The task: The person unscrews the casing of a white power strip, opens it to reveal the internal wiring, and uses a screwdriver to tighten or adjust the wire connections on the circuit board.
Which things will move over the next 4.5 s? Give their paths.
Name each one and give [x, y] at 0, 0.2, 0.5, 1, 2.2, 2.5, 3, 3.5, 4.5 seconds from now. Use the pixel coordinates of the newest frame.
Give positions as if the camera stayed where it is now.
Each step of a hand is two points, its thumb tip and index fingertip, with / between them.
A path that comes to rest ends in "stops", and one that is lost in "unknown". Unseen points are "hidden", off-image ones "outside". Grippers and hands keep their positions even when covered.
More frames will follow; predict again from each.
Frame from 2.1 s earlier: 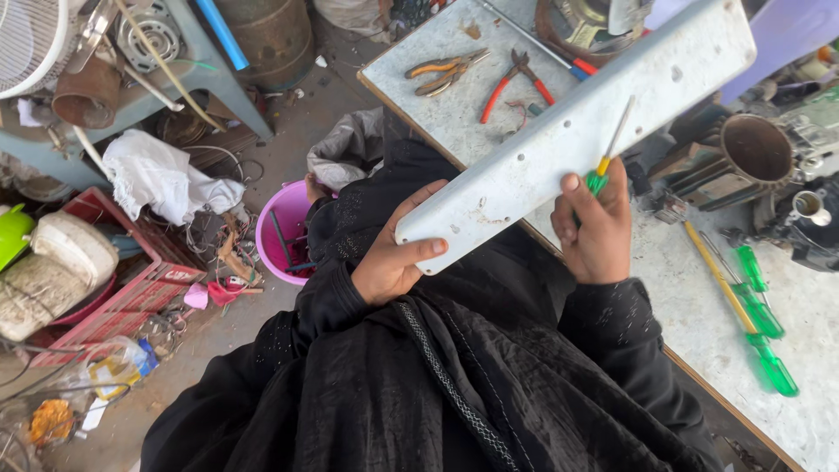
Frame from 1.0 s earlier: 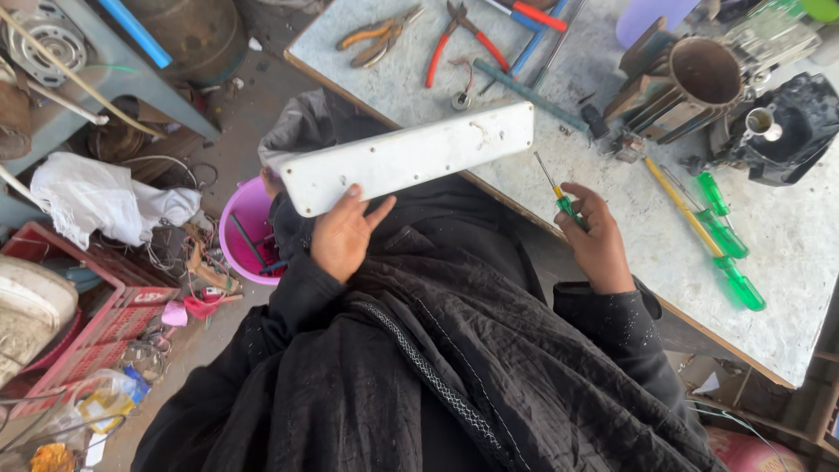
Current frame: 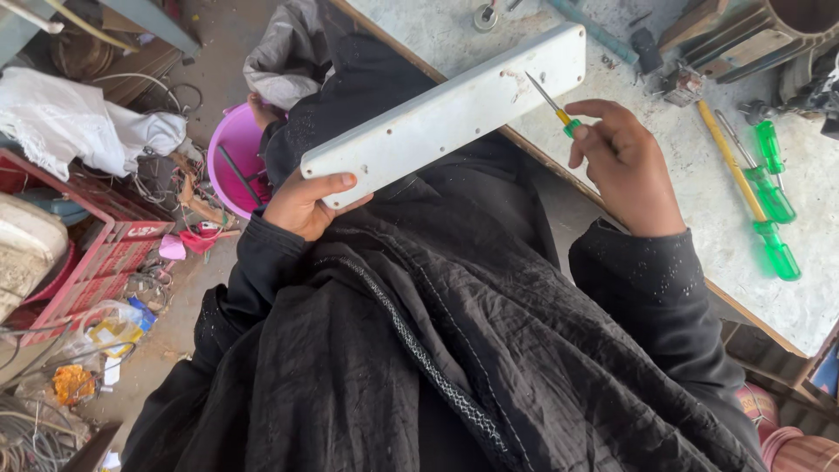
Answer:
white power strip: [443, 117] [446, 121] [452, 113] [451, 121] [465, 116] stops
small green-handled screwdriver: [564, 118] [554, 120] [563, 118] [561, 120] [564, 105] [554, 94] [561, 86] [568, 82] [567, 99]
left hand: [347, 179]/[358, 149] [349, 182]/[361, 150] [355, 181]/[364, 150] [360, 191]/[367, 153] [386, 213]/[391, 161] [388, 221]/[392, 163] [396, 217]/[396, 159] [393, 215]/[394, 159] [396, 223]/[389, 163]
right hand: [579, 131]/[571, 111] [576, 124]/[559, 111] [584, 115]/[557, 106] [576, 112]/[548, 119] [568, 114]/[560, 86] [577, 126]/[555, 94] [571, 115]/[547, 84] [557, 100]/[604, 92] [563, 115]/[600, 107]

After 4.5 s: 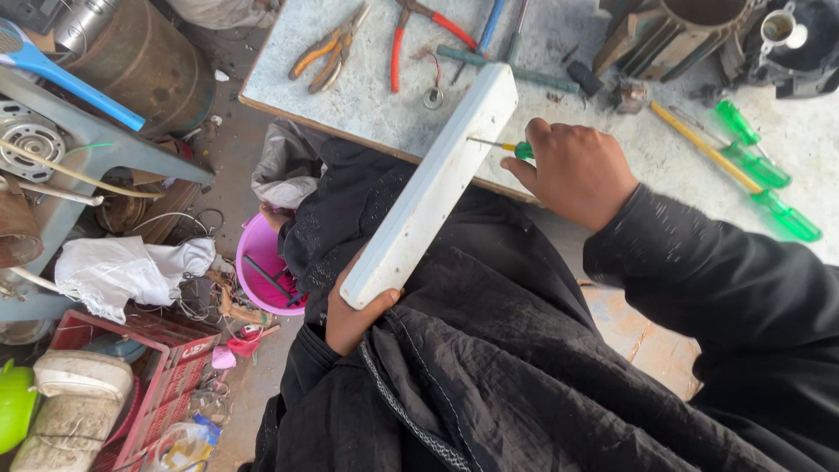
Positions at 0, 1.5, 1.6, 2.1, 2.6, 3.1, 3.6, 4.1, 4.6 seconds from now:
left hand: [397, 295]/[381, 241] [390, 289]/[377, 238] [387, 290]/[375, 238] [386, 287]/[373, 239] [387, 289]/[373, 239] [385, 289]/[372, 239] [383, 285]/[374, 241] [383, 289]/[373, 243] [388, 294]/[370, 242]
right hand: [516, 162]/[547, 147] [514, 169]/[543, 158] [515, 160]/[536, 161] [505, 162]/[533, 161] [504, 166]/[531, 167] [504, 157]/[529, 160] [500, 161]/[511, 144] [505, 150]/[507, 123] [502, 160]/[521, 157]

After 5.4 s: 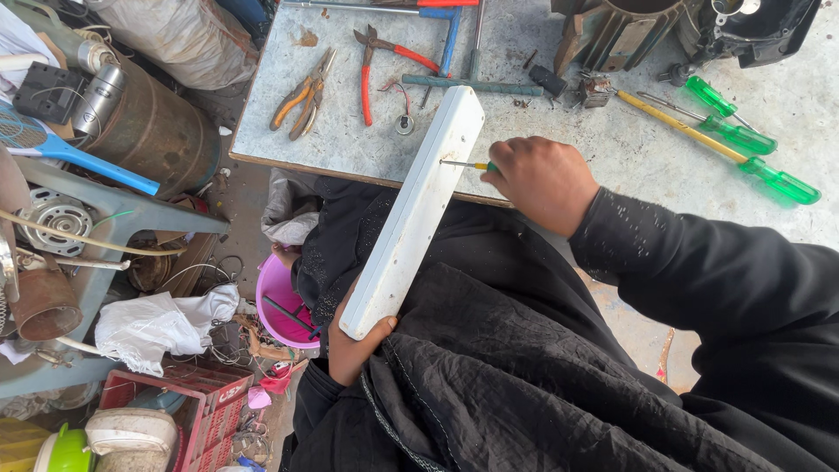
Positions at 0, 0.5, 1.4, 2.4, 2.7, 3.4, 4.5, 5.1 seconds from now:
white power strip: [414, 212] [412, 214] [405, 221] [414, 224] [415, 226] [416, 225] [422, 236] [427, 243]
small green-handled screwdriver: [485, 167] [481, 171] [531, 173] [484, 188] [482, 187] [476, 173] [452, 166] [446, 170]
left hand: [393, 321]/[369, 272] [392, 321]/[372, 273] [359, 323]/[363, 298] [371, 328]/[373, 300] [374, 330]/[372, 298] [378, 327]/[381, 299] [380, 328]/[387, 301] [377, 322]/[392, 305]
right hand: [487, 177]/[508, 168] [482, 178]/[498, 170] [538, 184]/[531, 160] [496, 199]/[502, 187] [493, 196]/[498, 185] [483, 177]/[507, 158] [464, 167]/[455, 143] [451, 157]/[449, 142]

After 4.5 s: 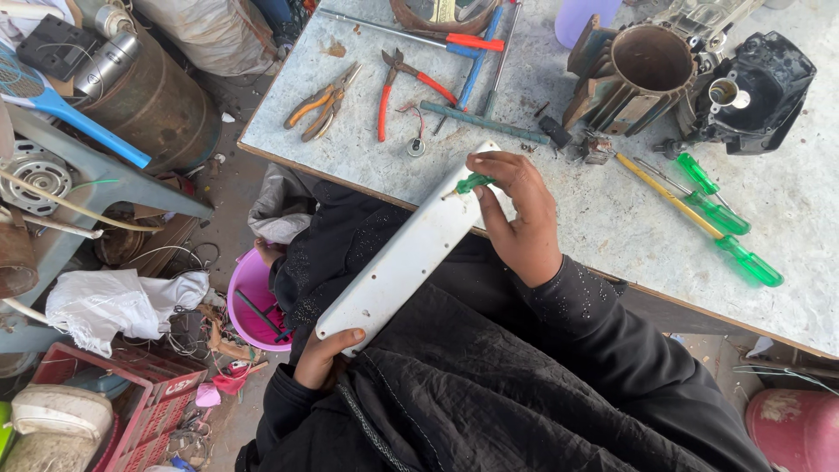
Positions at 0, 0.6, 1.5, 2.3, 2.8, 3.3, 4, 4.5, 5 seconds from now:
white power strip: [413, 248] [416, 255] [416, 260] stops
small green-handled screwdriver: [468, 185] [462, 187] [455, 183] [449, 185] [454, 201] [462, 205] [482, 199] stops
left hand: [357, 332]/[366, 306] [353, 326]/[370, 311] [347, 316]/[366, 307] [351, 319]/[370, 309] [358, 331]/[371, 310] stops
right hand: [477, 188]/[476, 163] [468, 176]/[470, 162] [454, 176]/[463, 157] [449, 179]/[452, 152] [458, 202]/[458, 176] [477, 202]/[472, 186] [504, 197]/[501, 171] [495, 205]/[501, 183] [495, 209]/[508, 189]

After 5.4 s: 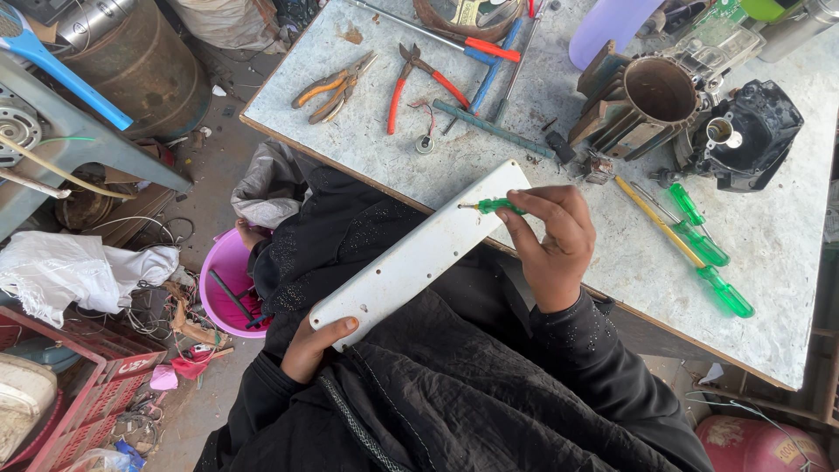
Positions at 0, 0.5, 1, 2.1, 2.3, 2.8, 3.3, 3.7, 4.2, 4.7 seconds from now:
white power strip: [422, 254] [423, 254] [423, 251] [426, 252] [427, 253] [428, 251] [426, 251] [429, 245] [429, 239] [421, 162]
small green-handled screwdriver: [492, 205] [498, 202] [504, 203] [528, 239] [524, 239] [522, 236] [519, 235] [527, 231] [521, 223] [580, 222]
left hand: [349, 320]/[355, 300] [352, 325]/[358, 300] [353, 325]/[356, 299] [370, 342]/[361, 287] [371, 342]/[363, 286] [375, 342]/[366, 287] [376, 340]/[367, 286] [380, 336]/[368, 281] [379, 334]/[367, 279] [366, 276]/[353, 233]
right hand: [503, 211]/[514, 194] [517, 205]/[524, 185] [528, 204]/[534, 178] [532, 252]/[528, 229] [529, 251]/[532, 230] [522, 249]/[531, 237] [518, 246]/[525, 234] [516, 239]/[528, 222] [521, 232]/[527, 221] [561, 226]/[575, 215]

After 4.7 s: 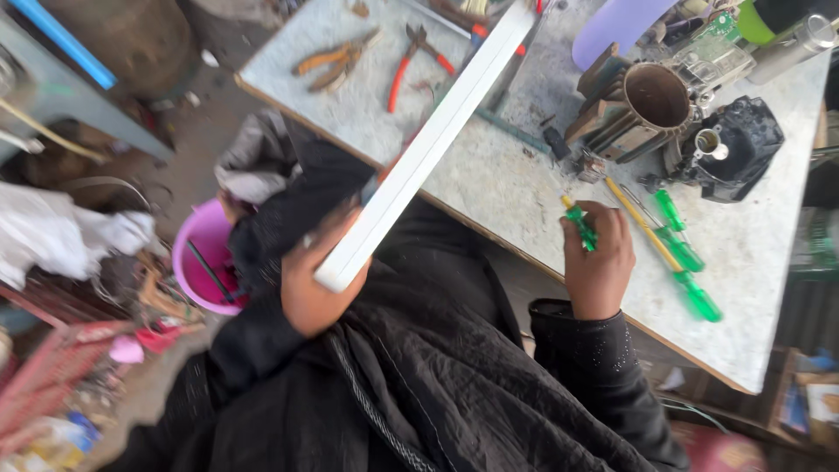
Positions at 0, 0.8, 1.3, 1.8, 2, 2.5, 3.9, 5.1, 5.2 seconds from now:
white power strip: [426, 147] [376, 199] [401, 259] [394, 262] [396, 261] [397, 262] [396, 254] [400, 250] [400, 248]
small green-handled screwdriver: [577, 219] [564, 220] [553, 224] [553, 226] [552, 222] [559, 205] [559, 239] [543, 213] [542, 212]
left hand: [361, 259]/[352, 214] [313, 274]/[302, 227] [310, 311]/[316, 275] [312, 312]/[316, 275] [313, 315]/[317, 276] [315, 320]/[321, 278] [312, 311]/[317, 282] [319, 323]/[322, 278] [318, 323]/[323, 279]
right hand: [558, 222]/[572, 212] [559, 229]/[571, 213] [556, 235]/[562, 222] [561, 231]/[564, 217] [557, 227]/[556, 217] [567, 218]/[558, 201] [560, 252]/[557, 233] [544, 220]/[552, 224] [542, 223]/[553, 223]

